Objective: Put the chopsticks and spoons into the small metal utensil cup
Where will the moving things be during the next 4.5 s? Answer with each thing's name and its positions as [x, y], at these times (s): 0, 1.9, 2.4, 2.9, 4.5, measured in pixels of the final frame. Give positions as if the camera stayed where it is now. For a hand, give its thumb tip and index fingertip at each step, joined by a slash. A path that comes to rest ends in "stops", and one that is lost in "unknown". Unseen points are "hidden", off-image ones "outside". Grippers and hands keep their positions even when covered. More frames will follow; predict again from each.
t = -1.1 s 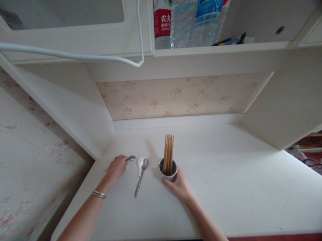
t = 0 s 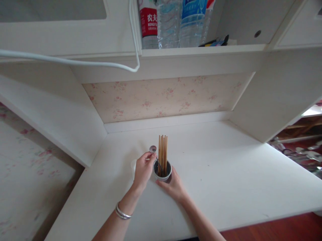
large metal spoon: hidden [133, 185] [146, 173] [163, 157] [168, 165]
right hand: [159, 182]/[164, 163] [128, 179]/[129, 174] unknown

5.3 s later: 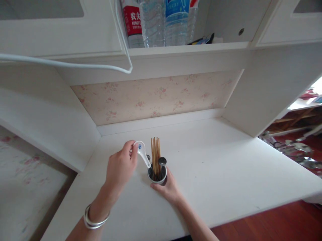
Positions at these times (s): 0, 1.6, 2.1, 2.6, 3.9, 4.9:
small metal utensil cup: [157, 175] [193, 136] stops
small metal spoon: [149, 159] [190, 125] stops
large metal spoon: [162, 165] [199, 130] stops
white ceramic spoon: [143, 153] [192, 131] stops
bunch of wooden chopsticks: [155, 157] [199, 120] stops
left hand: [137, 146]/[134, 144] [142, 191]/[136, 204] [142, 191]/[136, 204] [142, 190]/[137, 204] [148, 182]/[143, 190] [153, 172]/[148, 179]
right hand: [153, 186]/[158, 166] [187, 136]/[192, 133] unknown

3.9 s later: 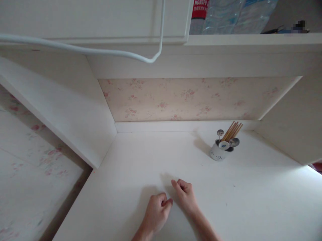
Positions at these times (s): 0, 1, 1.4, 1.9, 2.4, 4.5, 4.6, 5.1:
small metal utensil cup: [220, 151] [220, 151] [220, 151] [220, 151] [220, 151] [193, 166] [183, 179] [163, 206]
small metal spoon: [219, 137] [219, 137] [219, 137] [219, 137] [219, 137] [185, 146] [172, 155] [141, 184]
large metal spoon: [233, 144] [233, 144] [233, 144] [233, 144] [233, 144] [199, 149] [184, 157] [153, 177]
white ceramic spoon: [224, 145] [224, 145] [224, 145] [224, 145] [224, 145] [194, 155] [183, 164] [153, 185]
bunch of wooden chopsticks: [231, 133] [231, 133] [231, 133] [231, 133] [231, 133] [191, 140] [176, 149] [143, 178]
left hand: [170, 199]/[164, 209] [176, 188]/[170, 196] [179, 185]/[174, 192] [172, 182]/[166, 190] [175, 181]/[169, 190] [157, 171]/[159, 172] [147, 166]/[152, 161] [136, 163]/[144, 162]
right hand: [172, 181]/[179, 193] [176, 181]/[176, 195] [179, 180]/[172, 193] [172, 179]/[166, 192] [172, 179]/[166, 191] [189, 168]/[193, 161] [180, 182]/[180, 173] [159, 209]/[158, 200]

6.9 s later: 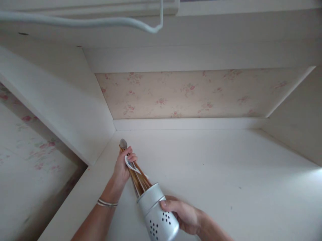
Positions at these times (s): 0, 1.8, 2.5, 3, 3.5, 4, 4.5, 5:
small metal utensil cup: [158, 215] [159, 201] [160, 213] [161, 214] [162, 217] [160, 221] [160, 223] [173, 177]
white ceramic spoon: [131, 165] [136, 148] [131, 147] stops
bunch of wooden chopsticks: [136, 172] [144, 134] [131, 147] [133, 146] [135, 146] [130, 146] stops
left hand: [133, 148]/[128, 151] [148, 135]/[147, 132] [141, 127]/[137, 131] unknown
right hand: [161, 205]/[149, 210] [165, 214]/[152, 208] [161, 216]/[149, 209] [160, 219]/[149, 210] [159, 219]/[147, 210] [159, 219]/[145, 211] [159, 220]/[146, 211] [171, 186]/[169, 165]

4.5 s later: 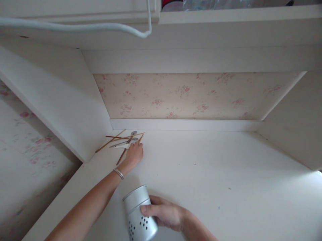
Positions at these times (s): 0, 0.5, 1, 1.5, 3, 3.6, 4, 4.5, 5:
small metal utensil cup: [140, 214] [158, 172] [157, 137] [145, 130] stops
left hand: [142, 148]/[141, 147] [139, 150]/[140, 149] [129, 170]/[132, 166] [133, 171]/[137, 167] [151, 185]/[155, 182] [149, 185]/[155, 179] [148, 186]/[155, 182] [148, 186]/[155, 181] [151, 180]/[155, 177]
right hand: [143, 214]/[133, 206] [157, 183]/[158, 163] [153, 141]/[160, 134] [142, 136]/[150, 128] [144, 182]/[143, 187] [145, 182]/[143, 188] [145, 181]/[143, 187] [144, 182]/[143, 187] [145, 177]/[144, 183]

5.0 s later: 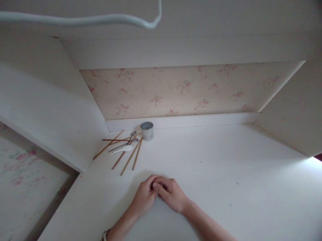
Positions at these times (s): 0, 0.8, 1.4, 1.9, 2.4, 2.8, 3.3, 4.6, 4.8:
small metal utensil cup: [147, 131] [147, 131] [147, 131] [147, 131] [147, 131] [147, 131] [147, 131] [159, 144] [168, 156]
small metal spoon: [130, 138] [130, 138] [130, 138] [135, 136] [136, 136] [134, 145] [135, 170] [134, 176] [134, 176]
large metal spoon: [124, 145] [124, 145] [124, 145] [133, 141] [135, 142] [131, 153] [127, 185] [121, 195] [121, 195]
white ceramic spoon: [125, 149] [125, 149] [125, 149] hidden hidden hidden [96, 209] [117, 210] [117, 210]
bunch of wooden chopsticks: [124, 151] [124, 153] [124, 153] [125, 153] [126, 153] [124, 165] [122, 202] stops
left hand: [160, 186]/[164, 182] [139, 143]/[134, 136] unknown
right hand: [154, 184]/[152, 190] [156, 182]/[155, 188] [156, 181]/[156, 188] [157, 180]/[157, 187] [157, 178]/[157, 185] [157, 181]/[158, 189] [157, 182]/[157, 187] [162, 147]/[161, 145] [173, 162]/[172, 160]

